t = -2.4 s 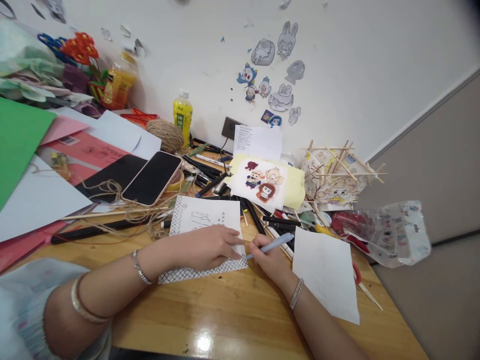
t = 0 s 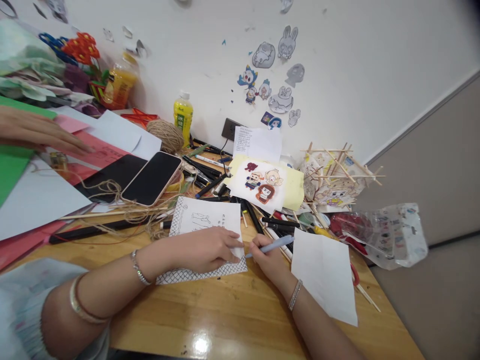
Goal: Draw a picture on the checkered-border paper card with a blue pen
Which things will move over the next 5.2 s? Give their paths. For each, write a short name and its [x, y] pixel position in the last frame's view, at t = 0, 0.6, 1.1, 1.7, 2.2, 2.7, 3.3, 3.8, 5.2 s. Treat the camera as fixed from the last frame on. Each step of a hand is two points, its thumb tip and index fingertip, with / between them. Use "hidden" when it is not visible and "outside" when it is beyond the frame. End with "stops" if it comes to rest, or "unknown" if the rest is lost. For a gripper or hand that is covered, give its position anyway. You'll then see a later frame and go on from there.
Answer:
left hand: [228, 259]/[238, 271] [226, 260]/[242, 270] [225, 262]/[235, 267] [226, 260]/[232, 270] [226, 260]/[233, 270] [226, 260]/[230, 270] [226, 261]/[229, 269] [226, 260]/[231, 270] [226, 262]/[225, 271]
right hand: [248, 244]/[256, 257] [251, 242]/[255, 254] [247, 246]/[253, 258] [243, 251]/[252, 263] stops

